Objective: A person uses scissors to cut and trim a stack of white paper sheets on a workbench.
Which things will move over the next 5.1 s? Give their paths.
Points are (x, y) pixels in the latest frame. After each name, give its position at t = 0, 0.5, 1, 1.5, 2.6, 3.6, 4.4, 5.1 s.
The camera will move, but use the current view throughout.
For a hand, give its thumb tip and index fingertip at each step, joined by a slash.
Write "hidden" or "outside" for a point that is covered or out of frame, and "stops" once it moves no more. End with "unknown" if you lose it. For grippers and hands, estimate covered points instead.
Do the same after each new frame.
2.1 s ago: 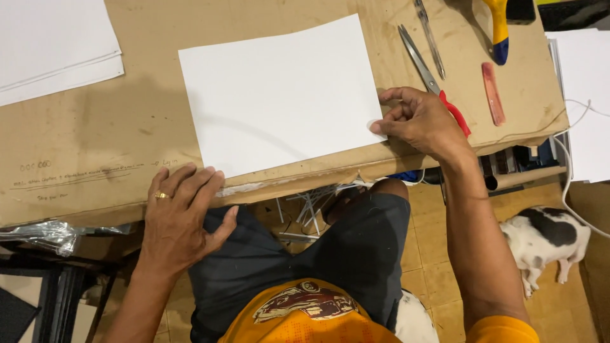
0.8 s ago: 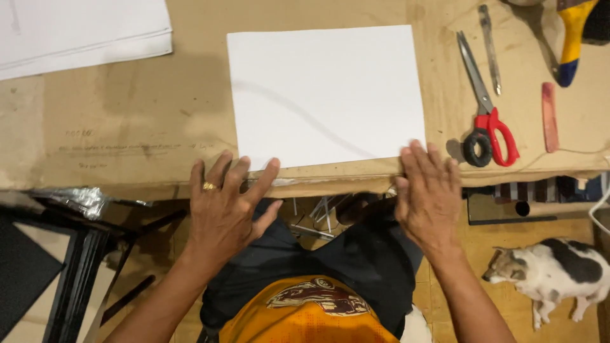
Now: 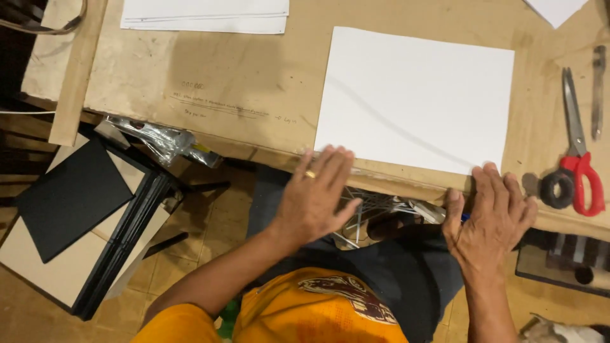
white paper sheet marked B: (417, 101) (417, 101) (417, 101) (417, 101) (417, 101) (417, 101) (420, 102) (435, 90)
small red comb: outside outside outside outside outside (513, 175) (522, 155) (597, 164)
left hand: (360, 204)/(351, 154) (353, 194)/(348, 150) (360, 194)/(358, 156) (338, 189)/(337, 153) (392, 211)/(382, 159) (332, 147)/(343, 118) (355, 159)/(367, 116) (378, 159)/(415, 118)
right hand: (455, 193)/(477, 171) (359, 192)/(362, 164) (477, 190)/(486, 169) (346, 170)/(338, 152) outside (480, 196)/(508, 159) (532, 188)/(533, 176) outside

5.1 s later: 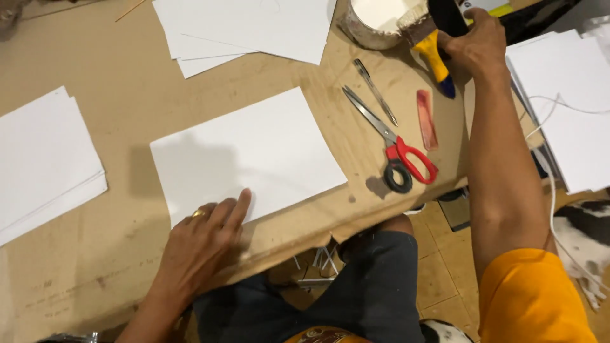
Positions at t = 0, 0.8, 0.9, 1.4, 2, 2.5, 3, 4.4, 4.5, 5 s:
white paper sheet marked B: (246, 160) (172, 220) (178, 229) (233, 246) (270, 234) (273, 237) (274, 237) (276, 240) (278, 243) (281, 256)
scissors with red and black handles: (393, 142) (393, 142) (393, 142) (409, 168) (389, 342) (369, 340) (367, 338) (367, 333) (368, 332) (369, 325)
black smartphone: (447, 15) (453, 37) (454, 40) (454, 40) hidden hidden hidden hidden hidden hidden
left hand: (242, 238)/(243, 192) (147, 266)/(130, 244) (167, 274)/(148, 250) (262, 294)/(251, 287) (351, 288)/(340, 261) (356, 292)/(348, 275) (356, 291)/(346, 273) (326, 285)/(324, 274) (326, 286)/(313, 270) (330, 299)/(319, 282)

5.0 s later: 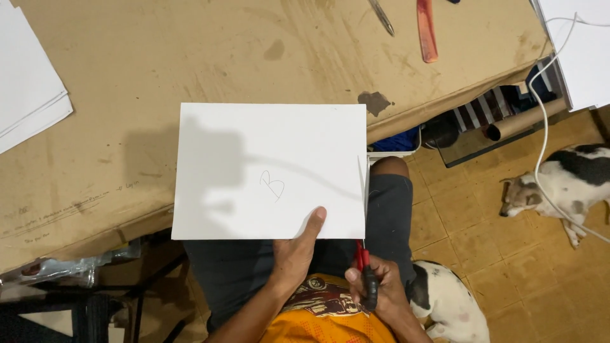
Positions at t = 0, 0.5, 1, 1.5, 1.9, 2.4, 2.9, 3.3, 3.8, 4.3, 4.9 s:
white paper sheet marked B: (272, 171) (273, 172) (275, 184) (273, 193) (274, 195) (275, 203) (272, 201) (272, 185) (273, 193) stops
scissors with red and black handles: (363, 244) (363, 249) (368, 236) (367, 223) (367, 261) (368, 250) (366, 230) (363, 237) (363, 230) (363, 259) (364, 242)
left hand: (323, 210)/(313, 200) (323, 214)/(318, 205) (323, 231)/(313, 234) (321, 238)/(320, 233) (321, 241)/(318, 231) (319, 250)/(320, 264) (316, 250)/(324, 267) (316, 228)/(326, 226) (320, 236)/(325, 230) (318, 239)/(320, 229) (319, 242)/(318, 237)
right hand: (345, 271)/(358, 280) (344, 274)/(360, 292) (350, 255)/(342, 247) (343, 258)/(339, 255) (339, 259)/(338, 261) (342, 254)/(341, 235) (343, 252)/(342, 237) (343, 263)/(338, 253) (334, 271)/(337, 243) (336, 268)/(339, 244) (345, 266)/(341, 254)

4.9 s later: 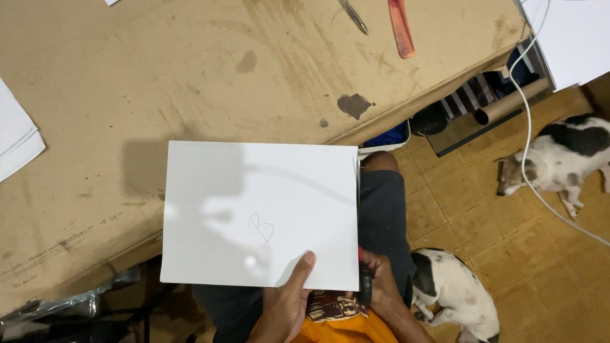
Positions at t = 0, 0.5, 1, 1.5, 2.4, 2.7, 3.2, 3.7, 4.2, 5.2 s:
white paper sheet marked B: (261, 214) (263, 215) (213, 143) (239, 147) (242, 148) (245, 150) (242, 151) (246, 157) (246, 174) (256, 186)
scissors with red and black handles: (360, 248) (367, 230) (364, 247) (344, 262) (344, 256) (344, 257) (343, 258) (342, 253) (339, 253) (345, 256)
left hand: (312, 256)/(312, 248) (305, 255)/(313, 264) (252, 230)/(252, 226) (314, 209)/(300, 190) (316, 212)/(305, 199) (318, 212)/(307, 202) (292, 213)/(289, 201) (285, 219)/(275, 206) (285, 234)/(285, 229) (294, 246)/(294, 239)
right hand: (343, 275)/(338, 262) (342, 257)/(347, 246) (348, 273)/(360, 281) (345, 301)/(347, 312) (333, 290)/(345, 294) (332, 288)/(352, 298) (332, 287)/(345, 296) (331, 286)/(341, 294) (327, 286)/(339, 292) (327, 281)/(337, 290)

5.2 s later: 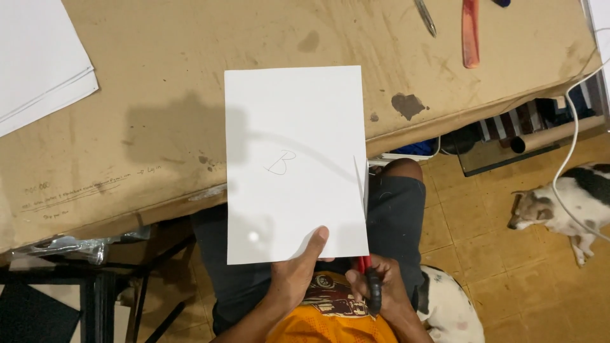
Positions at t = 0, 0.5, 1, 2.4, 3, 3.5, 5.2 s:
white paper sheet marked B: (295, 164) (298, 163) (306, 178) (307, 188) (307, 188) (314, 205) hidden
scissors with red and black handles: (366, 252) (368, 252) (375, 243) (373, 189) (375, 172) (383, 184) (397, 156)
left hand: (325, 230)/(322, 224) (327, 231)/(322, 226) (332, 244)/(321, 238) (333, 252)/(303, 236) (330, 252)/(299, 234) (334, 273)/(295, 246) unknown
right hand: (345, 272)/(353, 283) (350, 280)/(344, 268) (353, 265)/(346, 267) (352, 271)/(348, 256) (348, 271)/(345, 254) (353, 259)/(354, 252) (350, 253)/(352, 246)

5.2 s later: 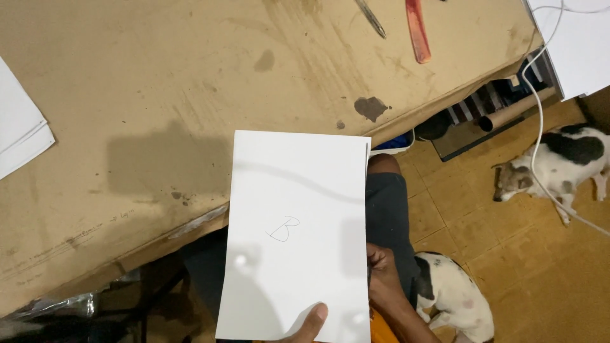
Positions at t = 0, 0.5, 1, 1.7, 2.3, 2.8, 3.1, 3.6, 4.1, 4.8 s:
white paper sheet marked B: hidden hidden (275, 229) (221, 177) (244, 180) (245, 182) (245, 181) (247, 184) stops
scissors with red and black handles: (368, 162) (372, 165) (375, 226) (387, 246) (370, 257) (365, 257) (365, 255) (368, 259) stops
right hand: (339, 265)/(340, 259) (345, 255)/(341, 244) (356, 243)/(371, 259) (368, 271)/(381, 279) (377, 296)/(371, 307) (366, 296)/(365, 305) (372, 294)/(369, 309) (358, 294)/(368, 292) (359, 295)/(375, 301) (361, 292)/(369, 297)

